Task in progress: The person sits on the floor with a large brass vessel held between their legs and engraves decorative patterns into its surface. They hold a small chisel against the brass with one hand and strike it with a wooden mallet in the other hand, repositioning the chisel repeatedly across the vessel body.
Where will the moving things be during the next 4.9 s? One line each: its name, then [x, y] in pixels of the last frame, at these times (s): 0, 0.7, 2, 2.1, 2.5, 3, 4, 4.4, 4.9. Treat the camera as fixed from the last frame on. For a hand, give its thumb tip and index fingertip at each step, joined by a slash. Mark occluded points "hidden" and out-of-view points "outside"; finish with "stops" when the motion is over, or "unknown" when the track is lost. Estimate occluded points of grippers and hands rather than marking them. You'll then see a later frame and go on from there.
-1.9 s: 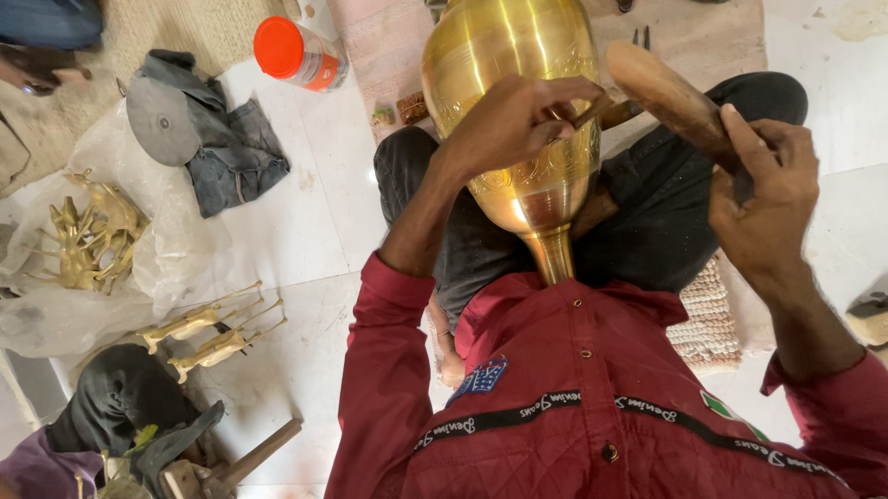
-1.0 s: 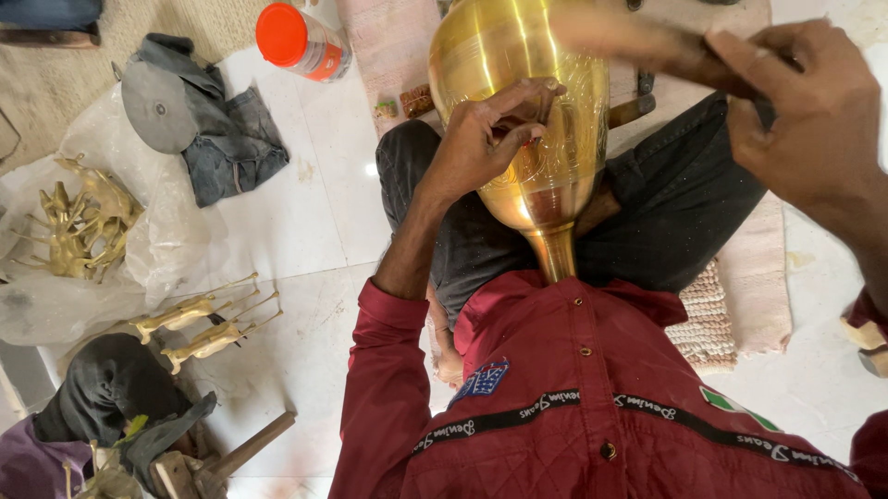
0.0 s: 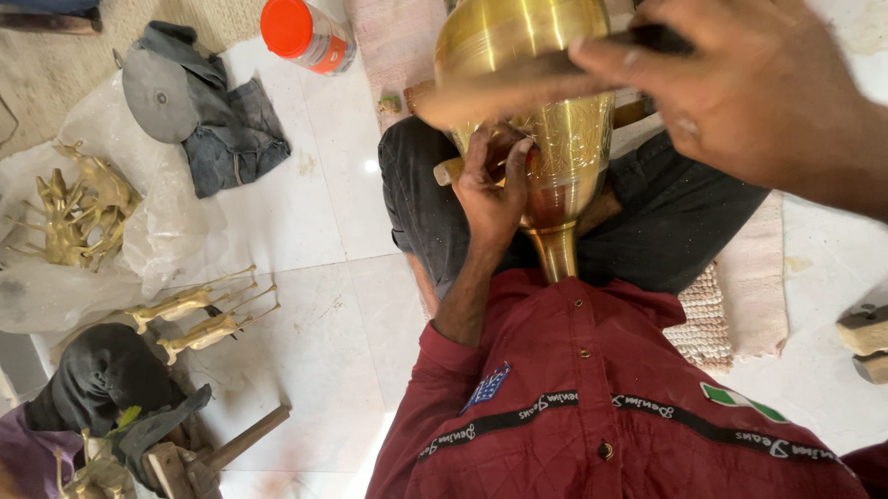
wooden stick mallet: [569, 75] [644, 52] [668, 64] [659, 80] [672, 136] [649, 96] [691, 41] [736, 46] [641, 73]
small metal chisel: [519, 141] [510, 143] [556, 105] [566, 108] [590, 127] [549, 97] [559, 93] [551, 100] [544, 109]
left hand: [524, 145]/[508, 120] [522, 151]/[490, 132] [540, 130]/[552, 78] [541, 125]/[569, 81] [550, 126]/[607, 108] [545, 119]/[549, 64] [544, 114]/[561, 65] [547, 120]/[556, 69] [543, 136]/[539, 82]
right hand: [654, 85]/[581, 52] [640, 87]/[608, 49] [731, 111]/[703, 56] [740, 123]/[703, 74] [693, 181]/[707, 136] [708, 142]/[691, 93] [714, 82]/[698, 19] [707, 83]/[735, 10] [697, 113]/[683, 58]

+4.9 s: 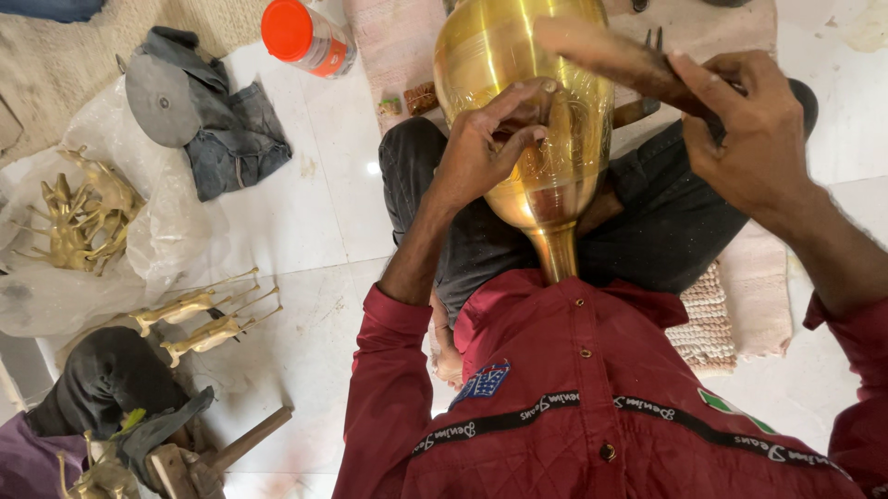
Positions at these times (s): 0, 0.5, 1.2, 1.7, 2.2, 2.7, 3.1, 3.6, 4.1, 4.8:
wooden stick mallet: [641, 72] [613, 58] [567, 59] [655, 82] [668, 110] [704, 94] [714, 94] [682, 78] [643, 94] [604, 78]
small metal chisel: [544, 109] [539, 113] [515, 127] [543, 116] [576, 127] [574, 131] [575, 132] [548, 131] [525, 130] [518, 148]
left hand: [543, 136]/[539, 83] [533, 136]/[533, 85] [526, 143]/[500, 105] [535, 138]/[537, 90] [535, 141]/[586, 104] [539, 148]/[583, 114] [547, 151]/[584, 109] [537, 154]/[549, 105] [529, 151]/[528, 110] [531, 154]/[534, 118]
right hand: [697, 112]/[682, 57] [704, 84]/[658, 42] [669, 82]/[598, 52] [715, 112]/[692, 76] [716, 154]/[709, 102] [704, 162]/[745, 94] [705, 163]/[744, 97] [725, 119]/[736, 62] [726, 108]/[675, 81] [700, 85]/[631, 67]

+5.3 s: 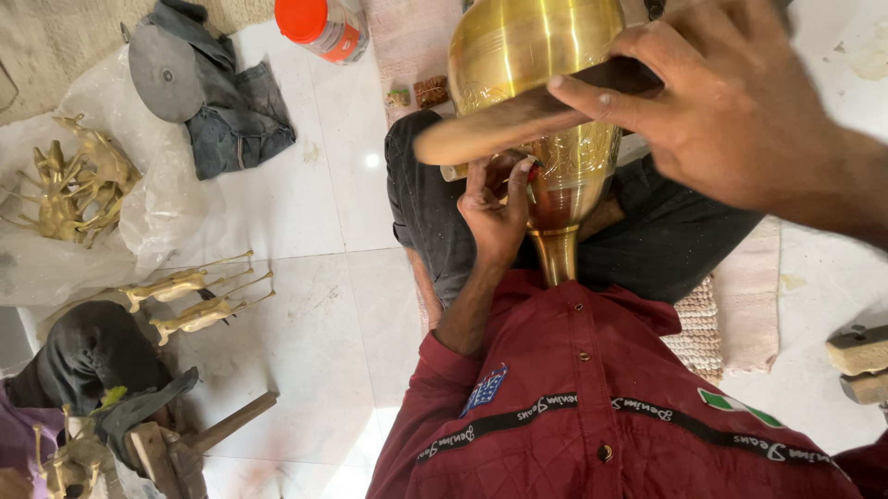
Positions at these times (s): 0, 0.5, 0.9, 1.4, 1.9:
wooden stick mallet: [572, 100] [591, 99] [698, 54] [682, 79] [701, 82]
small metal chisel: [524, 164] [464, 162] [403, 289] [415, 303] [414, 300]
left hand: [524, 165]/[507, 147] [469, 166]/[449, 150] [401, 281]/[419, 289] [414, 297]/[424, 302] [413, 294]/[422, 302]
right hand: [643, 107]/[579, 90] [672, 119]/[608, 91] [698, 125]/[716, 77] [654, 127]/[670, 119] [668, 123]/[682, 116]

